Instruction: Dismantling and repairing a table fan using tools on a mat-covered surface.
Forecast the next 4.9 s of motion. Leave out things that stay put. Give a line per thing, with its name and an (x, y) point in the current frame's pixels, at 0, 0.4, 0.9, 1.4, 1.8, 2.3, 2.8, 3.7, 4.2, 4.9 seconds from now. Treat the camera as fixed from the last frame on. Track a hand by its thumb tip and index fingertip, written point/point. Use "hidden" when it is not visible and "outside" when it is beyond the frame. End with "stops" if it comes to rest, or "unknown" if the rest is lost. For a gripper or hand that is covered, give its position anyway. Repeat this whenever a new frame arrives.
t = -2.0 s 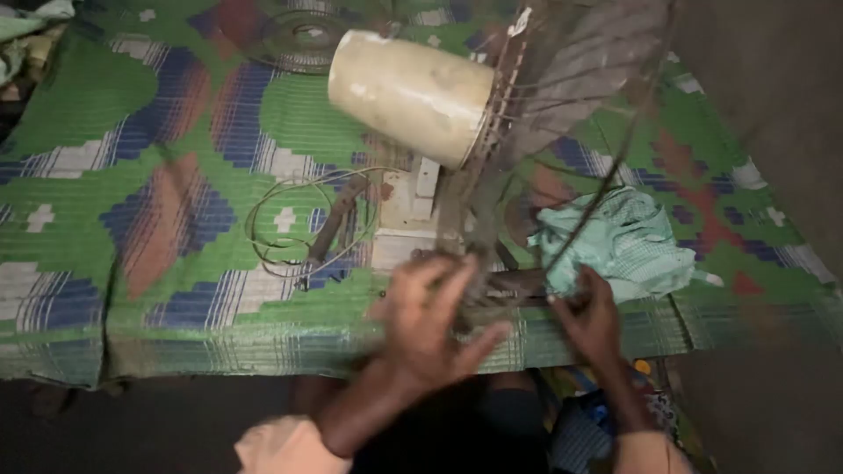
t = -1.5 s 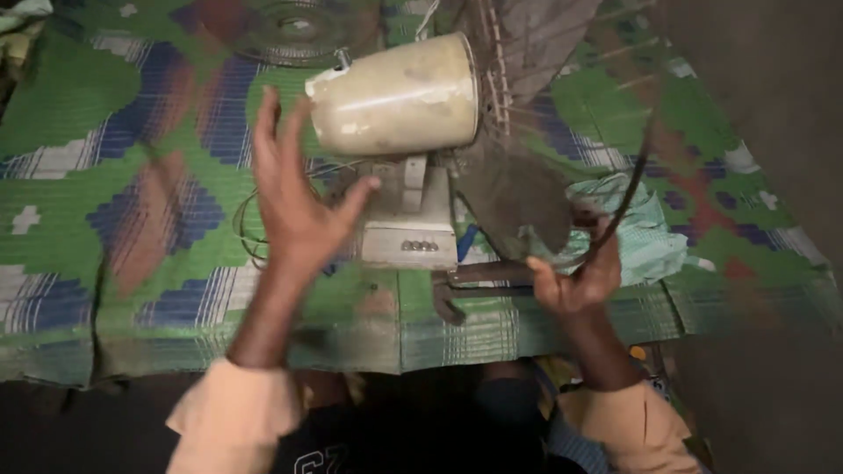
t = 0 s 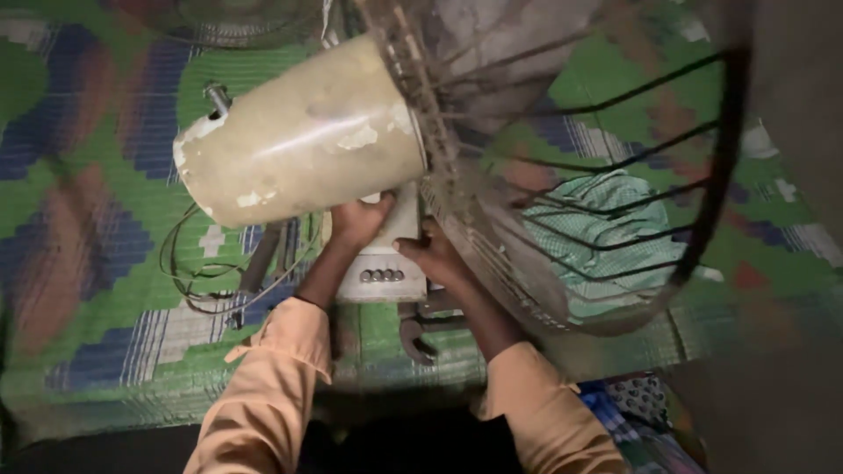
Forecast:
table fan with cream body and metal blades: (402, 165) (310, 200) (278, 188) (293, 155) (312, 145) (318, 160) (323, 164) (325, 169) (316, 169) (316, 160)
left hand: (391, 192)/(378, 173) (361, 203)/(368, 186) (373, 229)/(374, 216) (373, 224)/(381, 219) (374, 216)/(370, 229) (346, 331)/(322, 295) (342, 326)/(327, 301) (338, 327)/(313, 295) (354, 326)/(318, 301) (286, 164)/(265, 138)
right hand: (398, 246)/(405, 230) (422, 262)/(441, 249) (445, 240)/(479, 212) (434, 224)/(435, 227) (436, 220)/(440, 226) (461, 220)/(451, 205) (461, 217)/(448, 203) (480, 241)/(449, 205) (459, 242)/(455, 221) (450, 200)/(431, 199)

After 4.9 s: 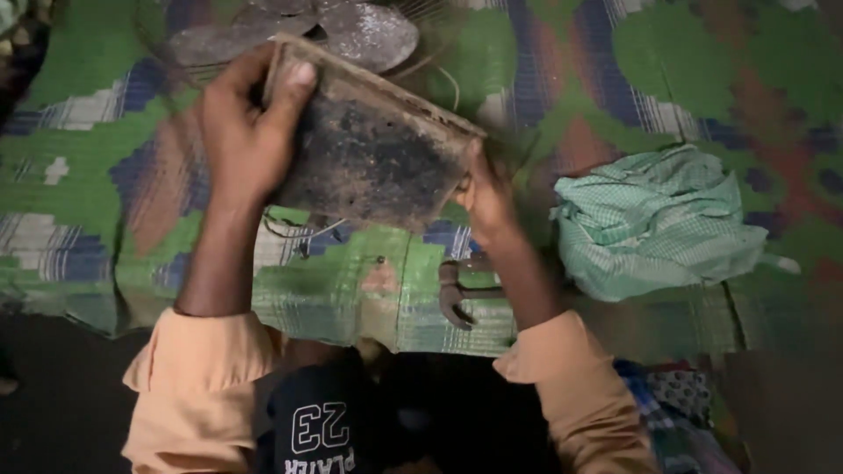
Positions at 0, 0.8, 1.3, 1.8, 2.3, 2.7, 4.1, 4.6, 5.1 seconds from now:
table fan with cream body and metal blades: (349, 99) (382, 101) (413, 101) (420, 96) (420, 124) stops
claw hammer: (485, 292) (485, 292) (486, 316) (475, 341) hidden hidden hidden hidden hidden
black-handled screwdriver: hidden (488, 212) (500, 223) (497, 210) (500, 226) (496, 227) hidden (463, 96) (463, 96)
left hand: (301, 70)/(287, 48) (492, 172)/(461, 157) (488, 195)/(456, 161) (497, 189)/(462, 160) (400, 326)/(396, 312) (368, 344)/(366, 330) unknown
right hand: (474, 147)/(458, 148) (502, 248)/(499, 234) (510, 235)/(515, 225) (497, 246)/(500, 225) (494, 251)/(498, 236) (493, 251)/(501, 240) (466, 276)/(470, 268) unknown

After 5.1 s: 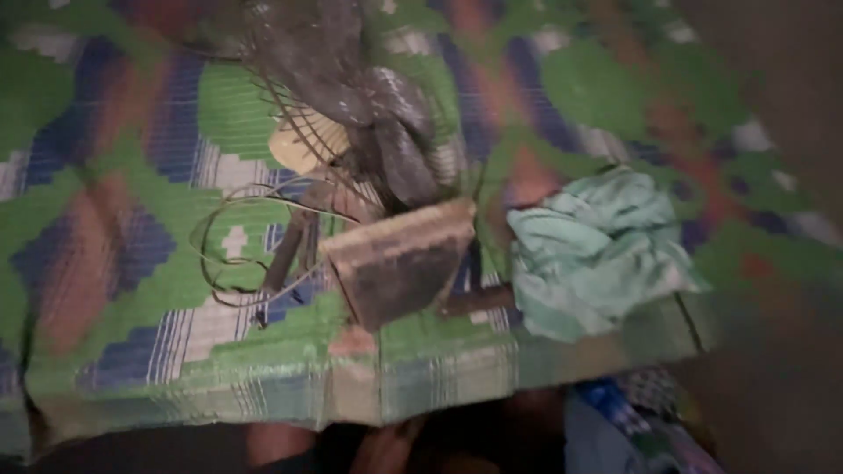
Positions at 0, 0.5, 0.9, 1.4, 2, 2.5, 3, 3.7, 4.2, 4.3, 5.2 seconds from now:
table fan with cream body and metal blades: (369, 165) (369, 165) (369, 165) (369, 165) (373, 261) (383, 256) (391, 244) (390, 245) (396, 245) (395, 246) (384, 242)
claw hammer: hidden outside (519, 342) (536, 349) (553, 366) stops
black-handled screwdriver: (474, 248) (474, 248) (474, 248) (474, 248) outside outside outside outside outside outside outside
right hand: (424, 417)/(432, 404) outside/(522, 460) (513, 337)/(535, 290) (528, 358)/(535, 337) (530, 461)/(521, 418) outside outside outside outside outside outside

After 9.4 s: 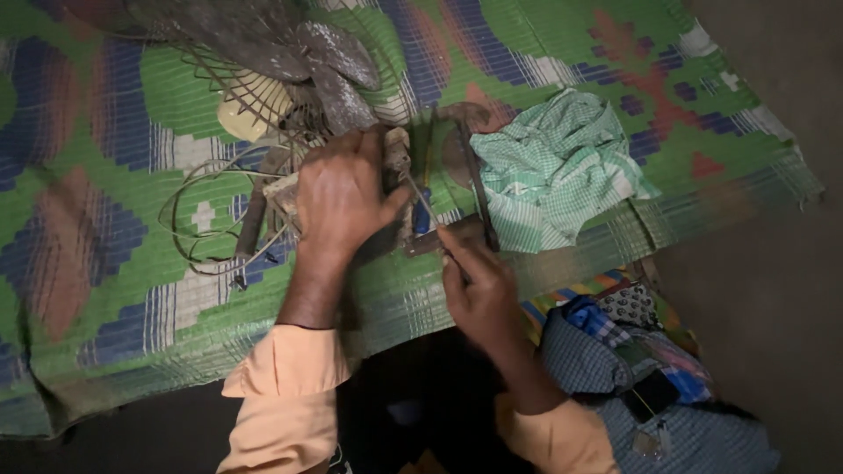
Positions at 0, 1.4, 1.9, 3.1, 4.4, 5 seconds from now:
table fan with cream body and metal blades: (320, 118) (318, 122) (316, 120) (312, 126) (276, 149) (285, 132)
black-handled screwdriver: (440, 233) (434, 238) (435, 239) (441, 250) (356, 275) (369, 274)
left hand: (412, 191)/(375, 136) (410, 191)/(375, 130) (412, 188)/(376, 133) (405, 194)/(375, 137) (321, 235)/(286, 183) (326, 226)/(285, 178)
right hand: (452, 257)/(444, 227) (443, 263)/(437, 229) (441, 264)/(434, 229) (444, 266)/(438, 233) (375, 304)/(360, 276) (381, 298)/(373, 269)

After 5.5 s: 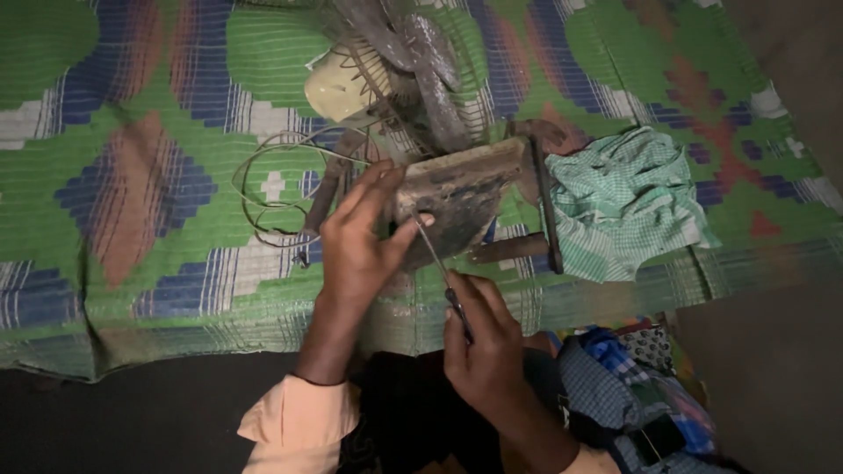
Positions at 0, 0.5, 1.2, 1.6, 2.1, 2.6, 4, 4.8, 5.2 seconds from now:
table fan with cream body and metal blades: (415, 125) (430, 115) (433, 130) (426, 132) (414, 134) (416, 138) (423, 129) (422, 136) (444, 151)
black-handled screwdriver: (447, 280) (452, 277) (461, 272) (462, 264) (457, 252) (475, 259) (440, 280) (457, 266) (469, 282)
left hand: (418, 222)/(398, 169) (420, 218)/(393, 168) (421, 220)/(395, 173) (417, 217)/(389, 172) (416, 235)/(383, 171) (416, 234)/(389, 181) (407, 226)/(387, 174) (412, 224)/(385, 177) (468, 359)/(456, 315)
right hand: (455, 307)/(452, 270) (469, 305)/(461, 268) (477, 301)/(466, 275) (485, 295)/(467, 268) (479, 288)/(462, 259) (494, 284)/(477, 244) (447, 328)/(444, 298) (481, 307)/(464, 286) (479, 316)/(473, 290)

